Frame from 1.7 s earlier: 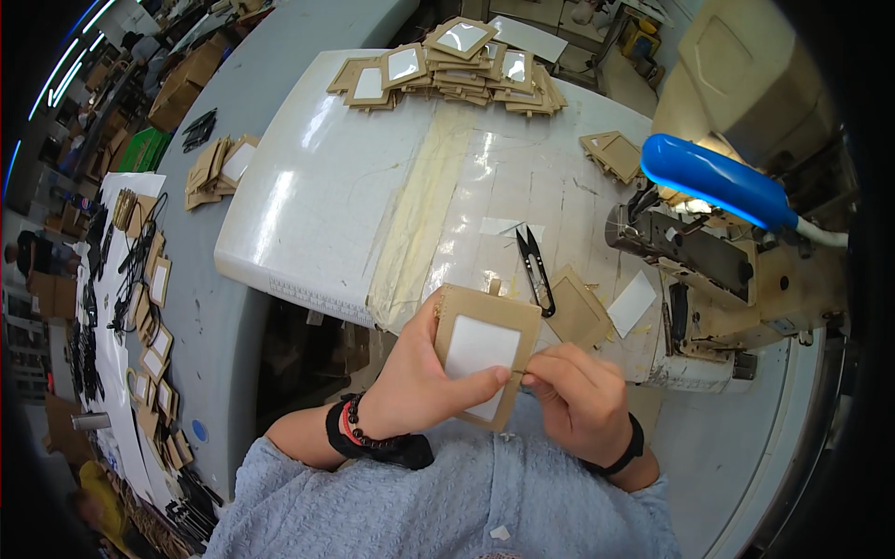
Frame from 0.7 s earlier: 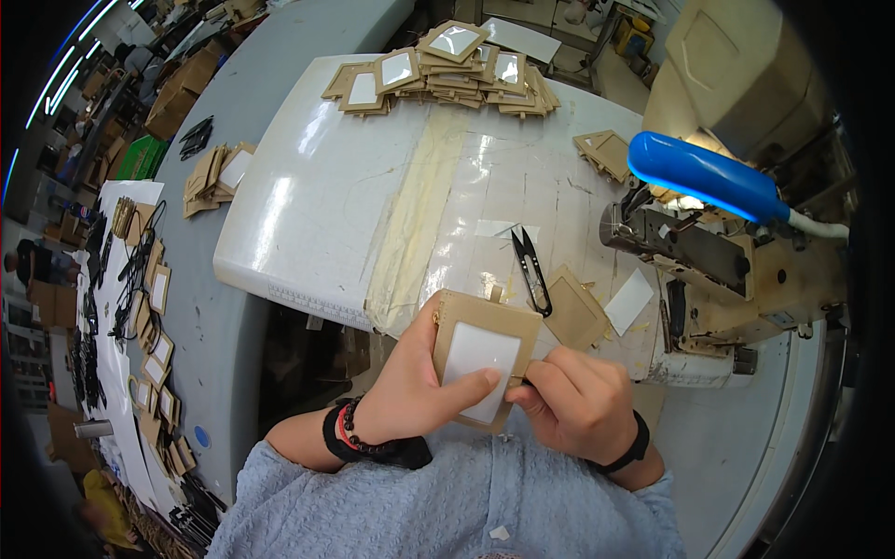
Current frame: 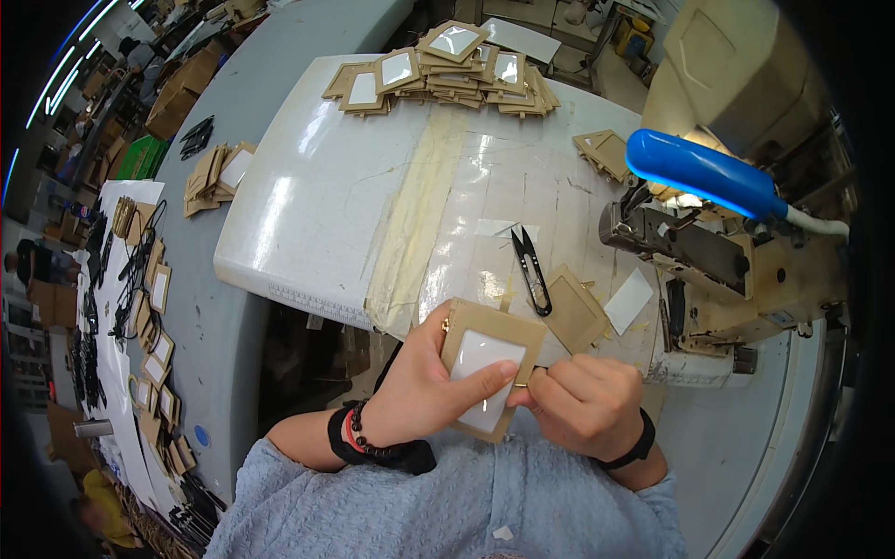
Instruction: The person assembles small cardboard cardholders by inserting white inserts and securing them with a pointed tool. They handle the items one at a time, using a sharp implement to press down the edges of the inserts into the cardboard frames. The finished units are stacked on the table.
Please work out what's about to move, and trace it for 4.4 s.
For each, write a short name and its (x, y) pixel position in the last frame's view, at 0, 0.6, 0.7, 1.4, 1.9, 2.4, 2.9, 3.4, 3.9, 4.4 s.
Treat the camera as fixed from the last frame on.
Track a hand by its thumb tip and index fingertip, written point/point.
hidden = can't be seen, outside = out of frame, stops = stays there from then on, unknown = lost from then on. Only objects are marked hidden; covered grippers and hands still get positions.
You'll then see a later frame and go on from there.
tan cardholder with white window: (489, 369) (483, 355) (482, 355) (480, 353) (482, 355) (487, 363) (487, 367) (488, 356) stops
right hand: (523, 391)/(547, 393) (554, 384)/(545, 355) (552, 388)/(541, 357) (551, 391)/(540, 357) (534, 378)/(539, 369) (521, 386)/(546, 390) (523, 387)/(547, 395) (554, 379)/(552, 360) (552, 383)/(545, 359) (541, 383)/(542, 370)

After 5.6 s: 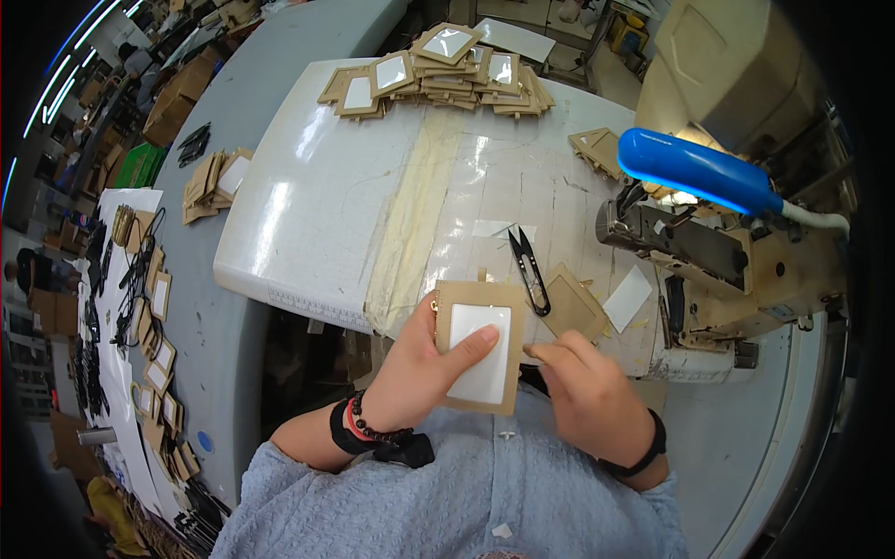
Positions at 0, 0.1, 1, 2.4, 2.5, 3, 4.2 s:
awl with wooden handle: hidden hidden (589, 391) (579, 379) (578, 375) (579, 391) (566, 405)
left hand: (494, 334)/(480, 301) (489, 334)/(477, 296) (503, 365)/(479, 295) (505, 370)/(494, 310) (504, 370)/(494, 311) (502, 373)/(491, 305) (493, 365)/(485, 303)
right hand: (548, 366)/(541, 352) (580, 360)/(568, 331) (563, 385)/(551, 381) (571, 381)/(552, 389) (571, 376)/(551, 385) (560, 394)/(546, 395) (531, 395)/(534, 393)

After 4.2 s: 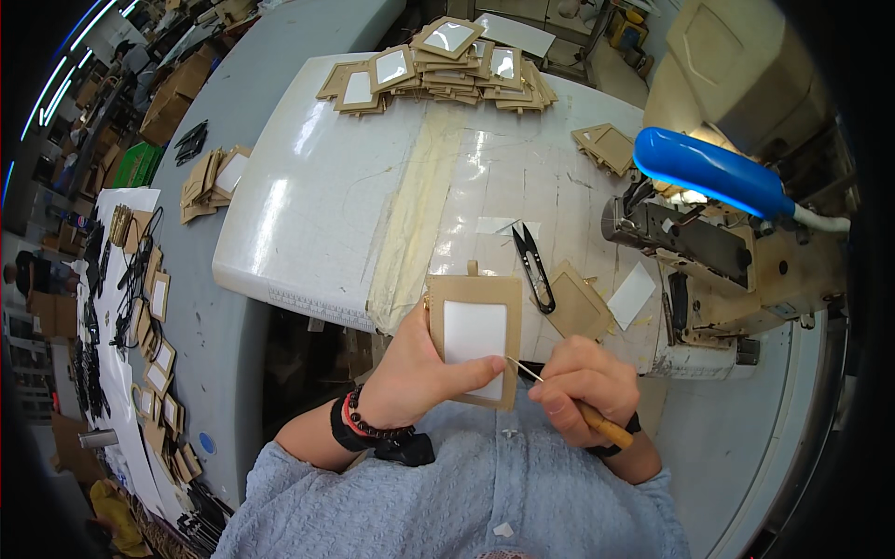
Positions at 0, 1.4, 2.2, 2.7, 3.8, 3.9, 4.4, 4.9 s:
tan cardholder with white window: (474, 340) (469, 330) (521, 338) (523, 341) (529, 293) stops
awl with wooden handle: (573, 405) (551, 408) (559, 393) (545, 401) (534, 385) (533, 385) (538, 392) (527, 392)
left hand: (499, 365)/(489, 301) (493, 351)/(472, 297) (451, 322)/(500, 285) (492, 327)/(507, 299) (489, 298)/(502, 306) (489, 297)/(500, 306) (490, 309)/(488, 305) (488, 322)/(491, 308)
right hand: (537, 395)/(541, 393) (520, 389)/(529, 383) (520, 381)/(538, 371) (509, 390)/(526, 378) (503, 371)/(514, 362) (504, 372)/(514, 362) (502, 377)/(514, 365) (490, 381)/(508, 368)

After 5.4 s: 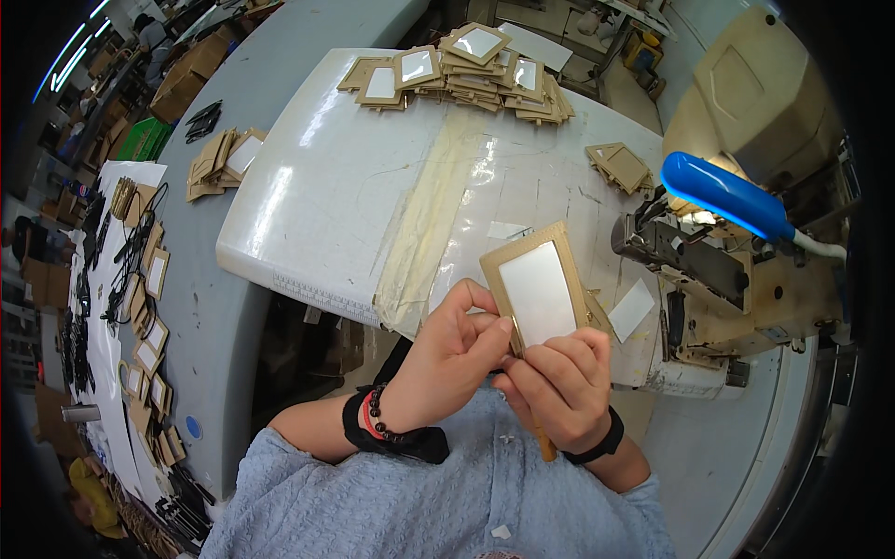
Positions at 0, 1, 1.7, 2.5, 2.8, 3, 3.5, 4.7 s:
awl with wooden handle: (533, 393) (548, 390) (527, 395) (590, 344) (581, 362) (568, 379) (539, 408) (587, 346)
left hand: (500, 324)/(503, 310) (503, 300)/(526, 289) (500, 306)/(523, 289) (502, 326)/(517, 323) (505, 323)/(521, 319) (502, 322)/(523, 320) (501, 325)/(526, 311) (505, 336)/(524, 318)
right hand: (501, 376)/(517, 366) (521, 361)/(525, 359) (502, 372)/(514, 364) (576, 322)/(553, 355) (559, 345)/(542, 360) (531, 367)/(531, 364) (510, 388)/(519, 376) (579, 322)/(549, 356)

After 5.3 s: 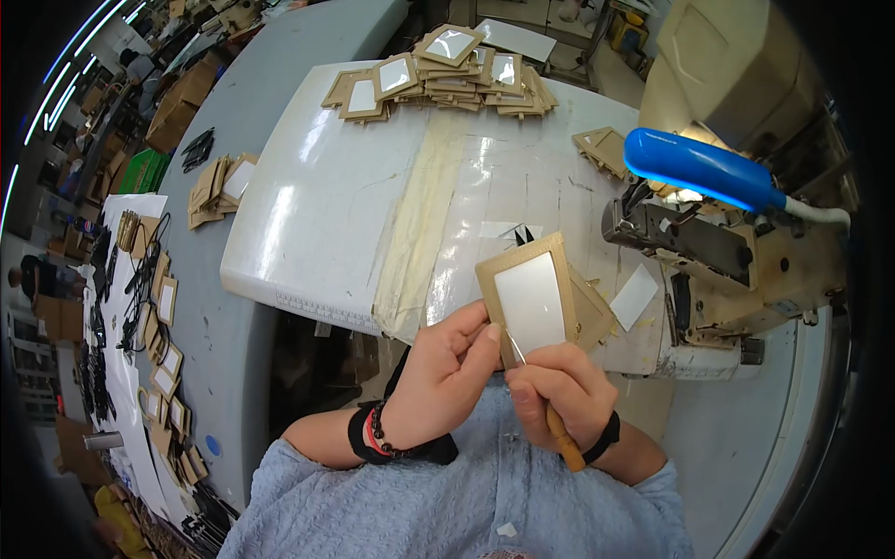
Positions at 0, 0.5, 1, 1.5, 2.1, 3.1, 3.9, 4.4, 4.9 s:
tan cardholder with white window: (529, 305) (530, 305) (532, 317) (528, 311) (527, 310) (530, 310) (533, 308) (520, 333) (519, 359)
awl with wooden handle: (545, 407) (567, 377) (587, 348) (555, 400) (534, 412) (534, 412) (583, 362) (622, 379) (561, 408)
left hand: (495, 329)/(520, 308) (498, 334)/(522, 314) (496, 350)/(515, 328) (493, 339)/(515, 313) (495, 341)/(522, 318) (499, 340)/(524, 315) (501, 341)/(522, 320) (482, 331)/(512, 319) (485, 363)/(510, 340)

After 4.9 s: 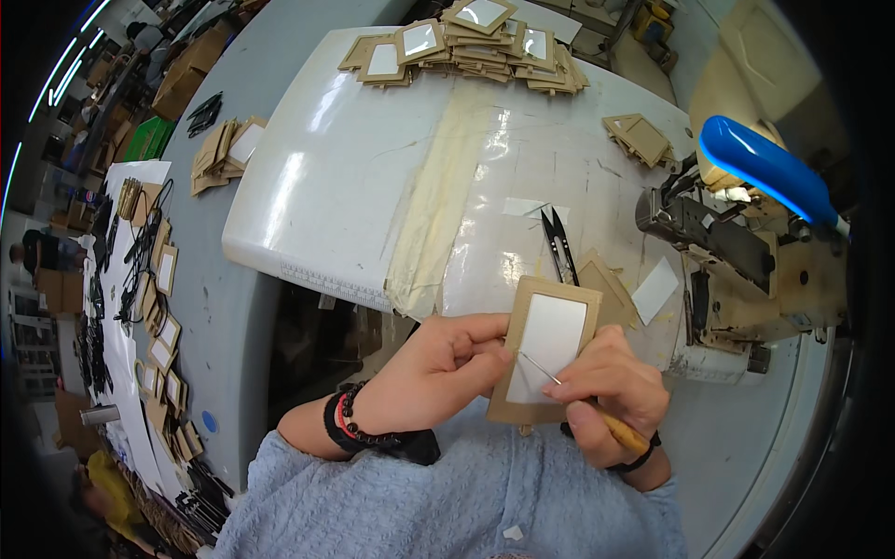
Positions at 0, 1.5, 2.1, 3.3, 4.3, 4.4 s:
tan cardholder with white window: (545, 349) (547, 311) (555, 331) (532, 276) (532, 265) (532, 265)
awl with wooden handle: (587, 405) (593, 358) (612, 348) (565, 347) (549, 346) (549, 346)
left hand: (509, 351)/(535, 327) (509, 338)/(528, 297) (511, 356)/(534, 328) (497, 300)/(520, 266) stops
right hand: (568, 407)/(561, 391) (591, 350)/(564, 347) (607, 339)/(582, 358) (560, 355)/(558, 306) (543, 349)/(543, 301) (543, 349)/(544, 301)

